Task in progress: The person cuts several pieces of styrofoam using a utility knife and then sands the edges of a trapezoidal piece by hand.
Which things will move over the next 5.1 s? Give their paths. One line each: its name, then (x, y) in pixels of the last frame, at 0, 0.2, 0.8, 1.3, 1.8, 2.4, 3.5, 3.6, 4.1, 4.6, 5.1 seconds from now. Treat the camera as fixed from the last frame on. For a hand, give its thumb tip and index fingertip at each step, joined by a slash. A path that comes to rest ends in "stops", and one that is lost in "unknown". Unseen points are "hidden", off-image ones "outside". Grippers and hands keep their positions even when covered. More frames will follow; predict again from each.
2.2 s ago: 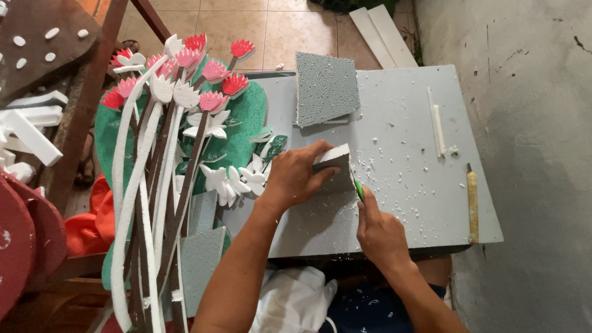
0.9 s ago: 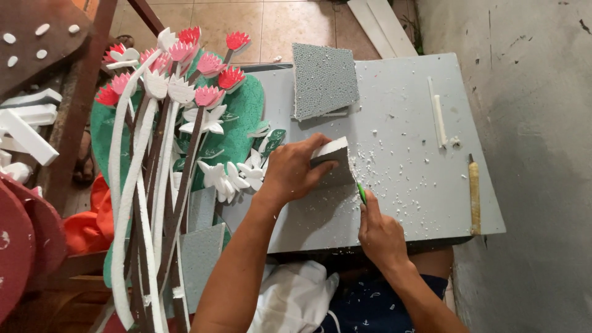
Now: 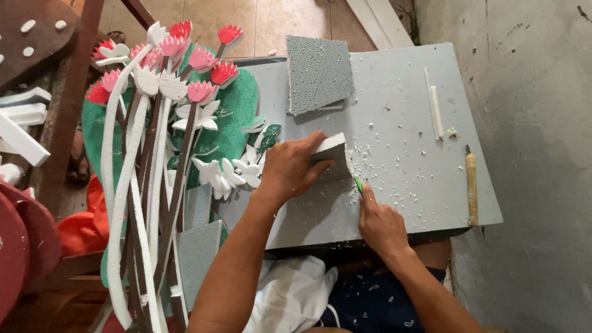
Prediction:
gray trapezoidal styrofoam piece: (331, 158) (332, 158) (328, 158) (335, 183) (358, 171) (320, 152) (306, 149) (319, 159) (348, 165) (326, 183) (321, 174)
green utility knife: (358, 185) (357, 186) (400, 193) (414, 187) (430, 156) (383, 184) (383, 162) (412, 173) (413, 182) (385, 150) (370, 159)
thin white styrofoam strip: hidden hidden (350, 161) hidden hidden hidden (346, 174) (365, 179) hidden hidden hidden
left hand: (326, 163)/(323, 145) (327, 163)/(325, 145) (327, 160)/(318, 142) (307, 166)/(281, 144) (309, 174)/(302, 172) (287, 159)/(283, 146) (273, 161)/(271, 149) (285, 161)/(285, 150) (323, 187)/(304, 161) (338, 209)/(334, 184) (341, 170)/(336, 151)
right hand: (362, 204)/(363, 189) (361, 202)/(361, 188) (400, 207)/(402, 191) (409, 196)/(410, 190) (402, 161)/(412, 168) (354, 195)/(370, 188) (365, 180)/(374, 172) (381, 187)/(397, 182) (383, 187)/(399, 189) (362, 163)/(379, 157) (364, 172)/(365, 161)

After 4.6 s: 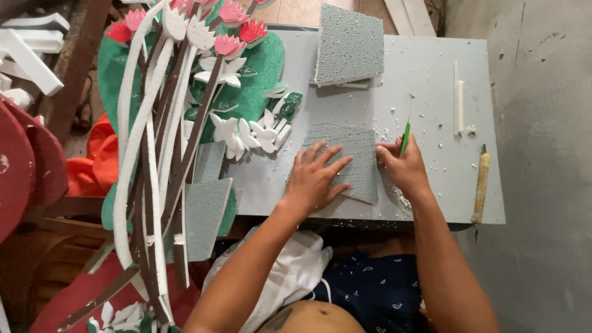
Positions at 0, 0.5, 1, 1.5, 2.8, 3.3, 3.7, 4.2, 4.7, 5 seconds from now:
gray trapezoidal styrofoam piece: (342, 161) (337, 153) (334, 149) (333, 150) (335, 151) stops
green utility knife: (405, 137) (389, 144) (374, 138) (374, 136) (377, 161) (405, 219) (386, 192) (383, 190) (382, 195) (397, 225)
left hand: (350, 188)/(349, 163) (357, 151)/(355, 132) (358, 146)/(358, 125) stops
right hand: (379, 147)/(397, 143) (382, 155)/(383, 145) (373, 151)/(375, 139) (374, 149)/(377, 141) (378, 174)/(381, 174) (408, 235)/(408, 220) (386, 209)/(389, 190) (384, 207)/(386, 192) (385, 214)/(386, 197) (399, 244)/(401, 220)

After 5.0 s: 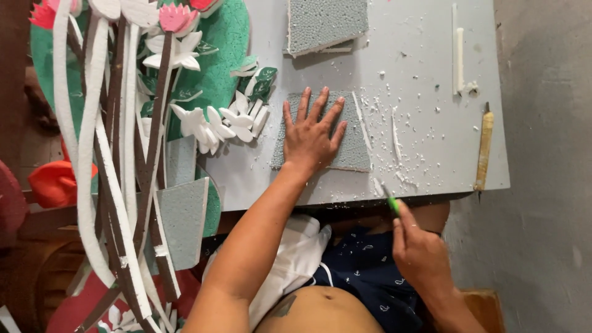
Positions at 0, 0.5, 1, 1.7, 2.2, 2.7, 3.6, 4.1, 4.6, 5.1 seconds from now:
gray trapezoidal styrofoam piece: (323, 131) (323, 130) (322, 129) (321, 130) (324, 129) (339, 141) (330, 122) stops
green utility knife: (393, 203) (379, 187) (372, 180) (368, 102) (387, 97) (481, 159) (383, 110) (393, 119) (370, 110) (369, 110)
thin white styrofoam strip: (362, 123) (362, 123) (362, 123) (356, 101) (371, 112) (456, 164) hidden hidden hidden hidden
left hand: (347, 124)/(343, 97) (345, 122)/(342, 100) (344, 122)/(341, 101) (344, 122)/(334, 94) (337, 119)/(323, 90) (311, 128)/(302, 107) (351, 115)/(351, 91) (351, 118)/(354, 92) stops
right hand: (397, 224)/(397, 198) (380, 207)/(381, 183) (374, 204)/(374, 178) (354, 110)/(359, 109) (375, 110)/(374, 115) (469, 171)/(463, 178) (384, 127)/(386, 109) (394, 137)/(398, 115) (373, 129)/(377, 106) (373, 127)/(375, 107)

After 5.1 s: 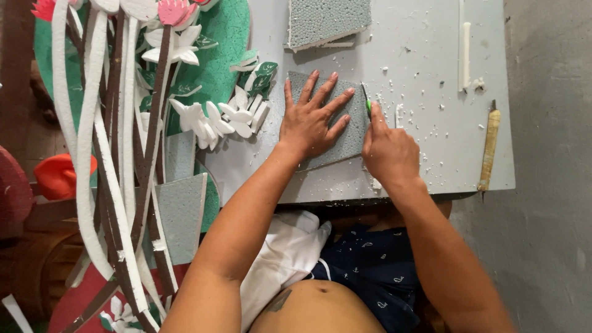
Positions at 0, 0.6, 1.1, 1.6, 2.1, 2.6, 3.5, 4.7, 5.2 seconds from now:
gray trapezoidal styrofoam piece: (326, 120) (327, 120) (328, 120) (328, 121) (329, 118) (329, 120) (334, 108) (329, 114) (328, 109)
green utility knife: (369, 107) (367, 106) (367, 106) (371, 131) (374, 150) (380, 181) (420, 96) (385, 118) (371, 106)
left hand: (348, 117)/(353, 92) (350, 117)/(353, 93) (351, 116)/(353, 93) (352, 116)/(353, 93) (352, 113)/(354, 91) (352, 116)/(354, 91) (328, 106)/(293, 67) (351, 113)/(351, 88) (354, 109)/(354, 86)
right hand: (372, 125)/(375, 104) (371, 125)/(369, 108) (371, 125)/(369, 109) (376, 150)/(374, 134) (379, 172)/(377, 152) (385, 207)/(384, 179) (375, 104)/(394, 105) (391, 142)/(391, 122) (374, 128)/(376, 107)

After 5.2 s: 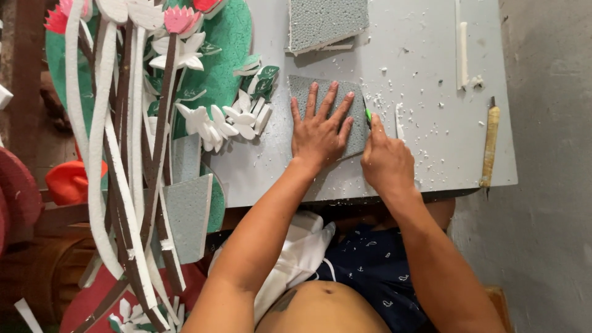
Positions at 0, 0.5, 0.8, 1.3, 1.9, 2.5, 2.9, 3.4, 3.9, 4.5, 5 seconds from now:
green utility knife: (368, 116) (364, 115) (368, 135) (374, 163) (383, 121) (365, 108) (365, 105) (363, 106) (366, 124) (416, 210) (420, 126)
short white styrofoam strip: hidden hidden hidden (367, 118) (374, 143) hidden hidden hidden hidden (378, 167) (378, 167)
flat white styrofoam strip: hidden hidden hidden hidden hidden hidden hidden hidden (361, 109) (361, 109) (408, 149)
left hand: (352, 119)/(351, 96) (352, 119)/(351, 97) (351, 119)/(350, 96) (352, 120)/(351, 97) (353, 121)/(352, 98) (352, 121)/(351, 97) (352, 122)/(352, 97) (351, 121)/(351, 98) (351, 120)/(350, 97) (349, 124)/(344, 97) (315, 161)/(282, 145)
right hand: (371, 137)/(373, 116) (370, 139)/(369, 122) (374, 155)/(372, 138) (377, 188)/(378, 165) (388, 149)/(390, 122) (369, 130)/(371, 106) (366, 134)/(371, 107) (366, 130)/(367, 107) (371, 142)/(367, 123) (414, 218)/(418, 198) (422, 140)/(415, 148)

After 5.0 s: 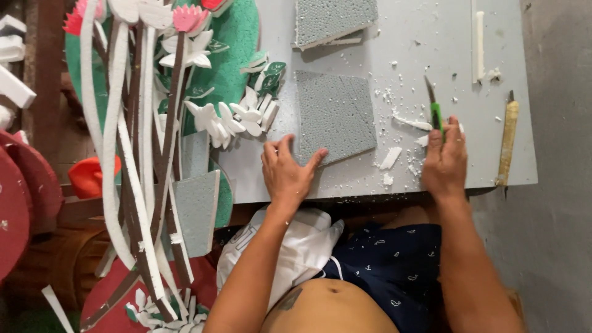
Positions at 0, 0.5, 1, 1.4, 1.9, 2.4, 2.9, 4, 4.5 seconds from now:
gray trapezoidal styrofoam piece: (335, 117) (325, 100) (265, 78) (325, 74) (444, 111) (482, 124) (365, 132) (399, 92) (373, 81)
green utility knife: (437, 116) (442, 119) (372, 144) (389, 186) (517, 167) (541, 199) (450, 165) (493, 117) (459, 114)
thin white styrofoam strip: (412, 123) (385, 153) hidden hidden hidden hidden hidden hidden hidden
flat white styrofoam strip: (424, 141) (408, 161) hidden hidden hidden hidden hidden hidden hidden
left hand: (328, 153)/(295, 137) (301, 142)/(284, 126) (253, 130)/(235, 117) (296, 117)/(288, 104) (338, 136)/(336, 113) (373, 204)/(369, 168) (336, 164)/(326, 145) (358, 140)/(351, 115) (317, 124)/(330, 117)
right hand: (438, 130)/(431, 139) (414, 122)/(418, 116) (368, 151)/(366, 130) (386, 192)/(376, 171) (476, 155)/(501, 165) (505, 171)/(517, 182) (407, 160)/(425, 171) (448, 110)/(461, 129) (412, 116)/(428, 132)

